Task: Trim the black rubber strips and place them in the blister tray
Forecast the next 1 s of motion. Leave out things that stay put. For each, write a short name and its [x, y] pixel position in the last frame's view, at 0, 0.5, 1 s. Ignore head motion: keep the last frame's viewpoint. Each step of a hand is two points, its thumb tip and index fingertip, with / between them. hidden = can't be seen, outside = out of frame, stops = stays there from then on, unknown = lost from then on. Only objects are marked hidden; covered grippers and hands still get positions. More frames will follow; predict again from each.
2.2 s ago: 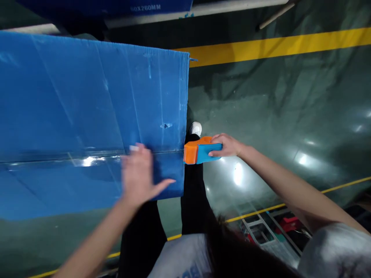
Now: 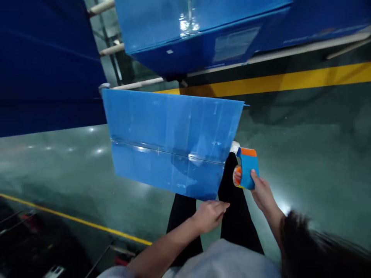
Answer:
blue corrugated plastic box: [171, 143] [169, 139] [161, 139]
orange and blue tape dispenser: [248, 168] [232, 166] [247, 169]
right hand: [252, 168]/[243, 173] [236, 163]/[228, 164] [250, 171]/[239, 170]

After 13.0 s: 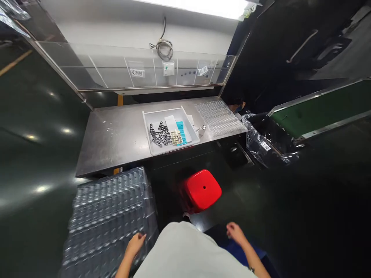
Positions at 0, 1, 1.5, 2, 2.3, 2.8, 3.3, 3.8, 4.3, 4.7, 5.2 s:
yellow sheet of black round stickers: [176, 137] [176, 137] [177, 133] [175, 127] [165, 129] [159, 122] [159, 120] [158, 93] [164, 98] [164, 96] [160, 102]
teal label strip: [181, 133] [181, 133] [181, 133] [180, 129] [179, 123] [177, 121] [169, 111] [160, 121] [156, 111] [150, 115] [164, 121]
left hand: [151, 228]/[147, 235] [167, 131]/[167, 133] [176, 124]/[174, 123] [171, 119]/[172, 121] [161, 118]/[159, 121] [151, 110]/[156, 114] [148, 103]/[158, 111] [143, 83]/[143, 87] [147, 86]/[148, 91] [144, 92]/[139, 94] [152, 91]/[154, 93]

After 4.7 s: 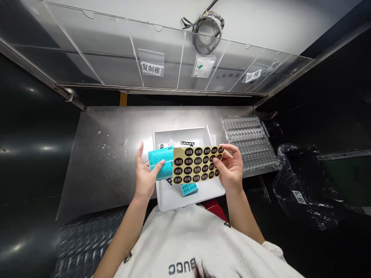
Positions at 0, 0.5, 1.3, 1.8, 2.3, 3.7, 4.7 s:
yellow sheet of black round stickers: [197, 164] [187, 169] [188, 173] [183, 175] [192, 172] [195, 182] [190, 178]
teal label strip: [164, 164] [187, 187] [182, 169] [182, 166] [184, 161] [189, 159] [184, 157]
left hand: [163, 160]/[151, 148] [180, 170]/[181, 165] [180, 176]/[187, 168] [178, 176]/[189, 173] [180, 175]/[186, 172] [184, 180]/[187, 179] [180, 175]/[183, 170]
right hand: [213, 157]/[220, 147] [195, 163]/[190, 160] [191, 166]/[189, 168] [186, 162]/[187, 164] [185, 152]/[189, 154] [178, 142]/[179, 139] [193, 166]/[190, 170]

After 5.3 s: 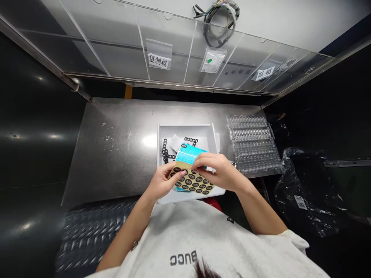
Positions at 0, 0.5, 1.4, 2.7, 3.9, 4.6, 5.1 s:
yellow sheet of black round stickers: [192, 180] [195, 185] [193, 181] [206, 188] [191, 166] [179, 156] [189, 155]
teal label strip: [191, 156] [195, 156] [193, 156] [205, 169] [185, 150] [222, 162] [212, 152]
left hand: [186, 172]/[189, 168] [188, 178]/[192, 173] [190, 174]/[193, 168] [195, 181]/[202, 182] [180, 162]/[178, 159] [176, 156]/[168, 150] [190, 190]/[187, 190]
right hand: [196, 168]/[192, 172] [198, 173]/[190, 174] [201, 165]/[197, 170] [192, 161]/[194, 162] [197, 167]/[195, 167] [241, 151]/[236, 148] unknown

